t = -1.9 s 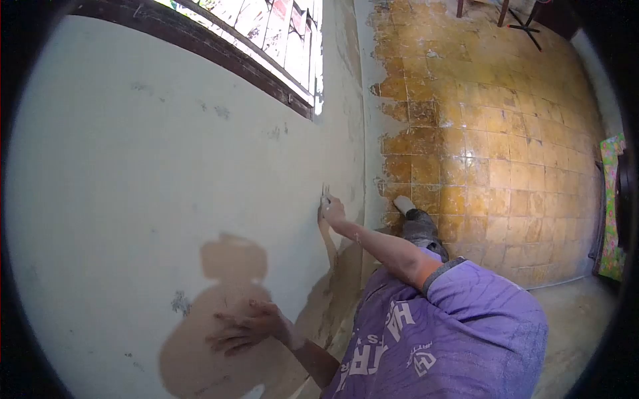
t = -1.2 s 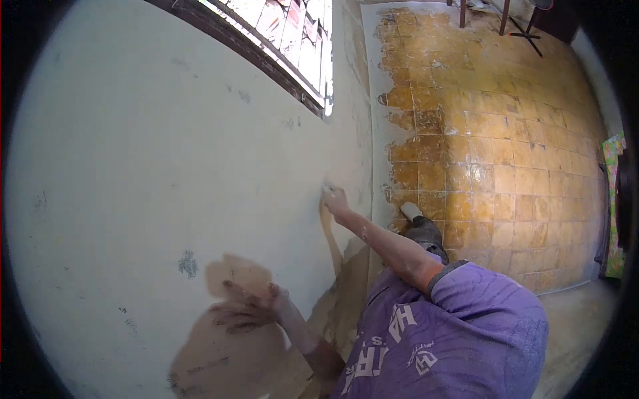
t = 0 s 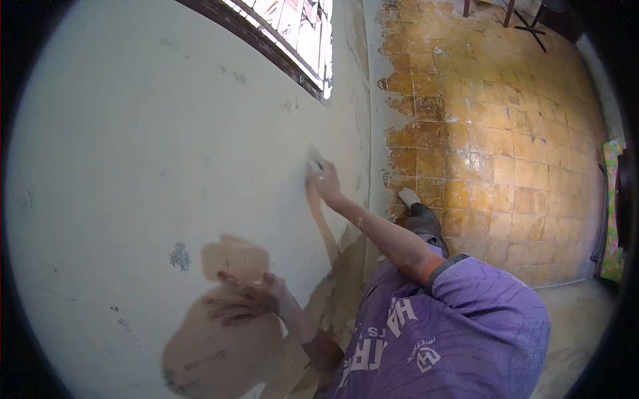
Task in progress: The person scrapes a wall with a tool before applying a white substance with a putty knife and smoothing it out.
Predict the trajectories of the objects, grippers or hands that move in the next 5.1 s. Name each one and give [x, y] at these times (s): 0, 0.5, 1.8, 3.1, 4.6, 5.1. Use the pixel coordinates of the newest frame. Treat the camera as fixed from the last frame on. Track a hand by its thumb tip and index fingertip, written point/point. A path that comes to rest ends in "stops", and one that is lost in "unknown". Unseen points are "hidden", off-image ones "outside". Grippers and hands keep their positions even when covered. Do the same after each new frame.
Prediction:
metal putty knife: [316, 162] [334, 184] [308, 136] [293, 108] [333, 203] [328, 185]
right hand: [310, 174]/[313, 159] [326, 177]/[328, 175] [304, 145]/[305, 137] [302, 119]/[297, 112] [328, 204]/[327, 202] [321, 180]/[324, 171]

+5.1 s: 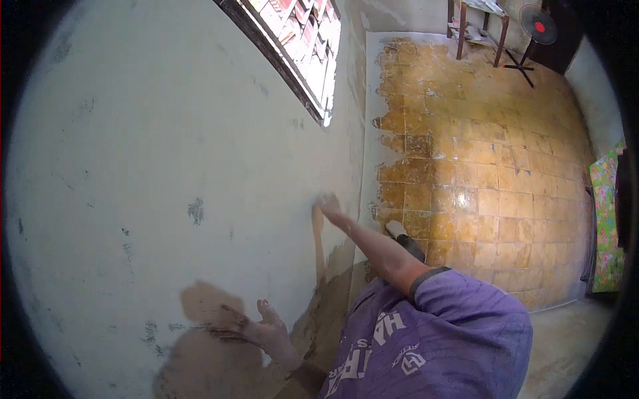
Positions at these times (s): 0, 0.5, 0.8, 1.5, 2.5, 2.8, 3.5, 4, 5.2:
metal putty knife: [321, 200] [306, 140] [315, 176] [298, 117] [326, 194] [317, 125] [328, 178] [285, 151] [272, 70]
left hand: [259, 302]/[220, 307] [259, 300]/[221, 304] [259, 299]/[223, 302] [260, 296]/[222, 302] [260, 295]/[220, 302] [260, 296]/[222, 302] [260, 296]/[221, 304] [260, 298]/[223, 307] [266, 314]/[228, 313]
right hand: [315, 195]/[318, 188] [300, 153]/[304, 147] [309, 177]/[313, 175] [294, 131]/[295, 124] [319, 189]/[320, 185] [314, 135]/[315, 133] [322, 182]/[322, 176] [290, 165]/[287, 150] [265, 89]/[271, 85]

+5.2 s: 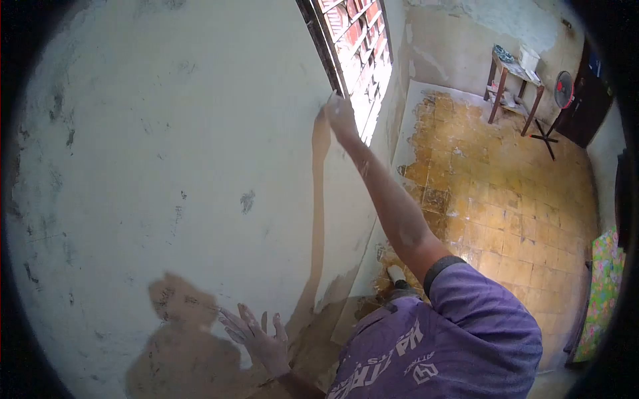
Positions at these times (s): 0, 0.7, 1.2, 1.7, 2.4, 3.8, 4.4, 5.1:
metal putty knife: [334, 100] [336, 153] [337, 125] [345, 135] [337, 135] [334, 164] [352, 122] [324, 169]
left hand: [273, 315]/[240, 304] [276, 314]/[245, 302] [275, 310]/[244, 300] [281, 283]/[235, 294] [266, 269]/[229, 289] [276, 276]/[236, 297] stops
right hand: [325, 114]/[330, 113] [327, 155]/[334, 150] [333, 126]/[335, 115] [341, 135]/[340, 128] [342, 151]/[334, 139] [339, 166]/[332, 162] [345, 138]/[341, 129] [337, 171]/[329, 160]

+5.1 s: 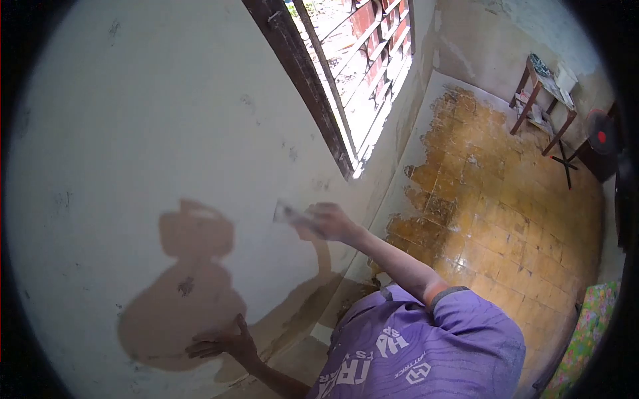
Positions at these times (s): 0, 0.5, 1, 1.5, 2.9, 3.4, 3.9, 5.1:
metal putty knife: [293, 215] [276, 242] [303, 178] [316, 160] [304, 195] [298, 238] [287, 252] [329, 205]
right hand: [310, 216]/[299, 206] [295, 243]/[280, 233] [300, 201]/[295, 193] [308, 178]/[305, 176] [297, 207]/[296, 203] [298, 252]/[297, 238] [288, 265]/[280, 248] [322, 221]/[322, 206]

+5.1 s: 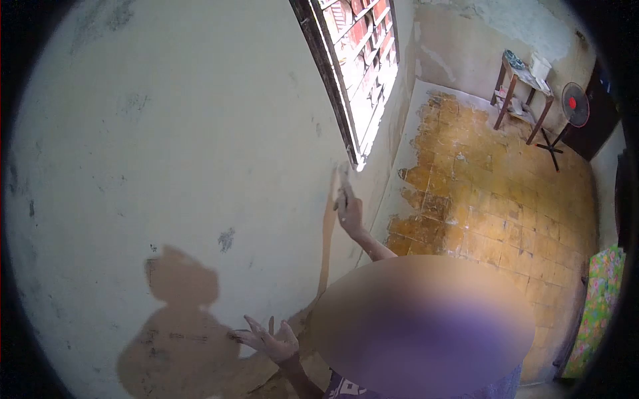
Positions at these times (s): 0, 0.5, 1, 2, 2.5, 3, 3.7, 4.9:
metal putty knife: [344, 184] [356, 193] [357, 190] [330, 220] [323, 247] [315, 272] [345, 288] [346, 200]
left hand: [281, 321]/[247, 315] [276, 325]/[248, 317] [277, 326]/[248, 317] [280, 332]/[248, 320] [280, 341]/[248, 326] [279, 356]/[255, 340] [265, 361]/[252, 348] [299, 273]/[285, 249]
right hand: [339, 199]/[338, 185] [352, 200]/[352, 192] [355, 196]/[356, 185] [334, 229]/[334, 222] [326, 256]/[324, 241] [321, 282]/[317, 268] [343, 292]/[342, 281] [341, 210]/[344, 198]

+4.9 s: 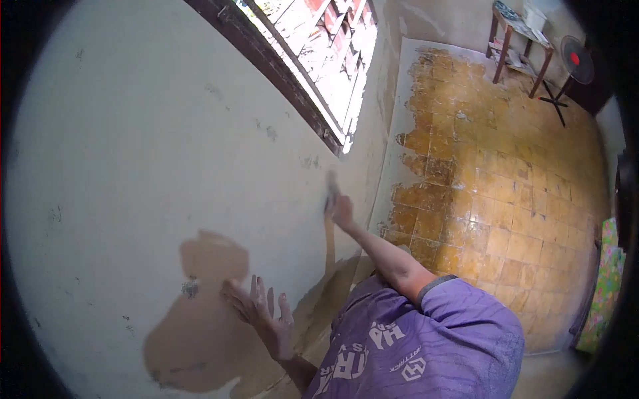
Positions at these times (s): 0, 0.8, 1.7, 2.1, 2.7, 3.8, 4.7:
metal putty knife: [333, 190] [341, 190] [341, 197] [340, 179] [335, 179] [306, 203] [335, 269]
left hand: [278, 297]/[255, 279] [283, 272]/[247, 261] stops
right hand: [330, 201]/[332, 187] [337, 188]/[337, 186] [334, 200]/[334, 200] [335, 185]/[333, 189] [330, 187]/[329, 187] [307, 219]/[301, 207] [332, 274]/[329, 262]

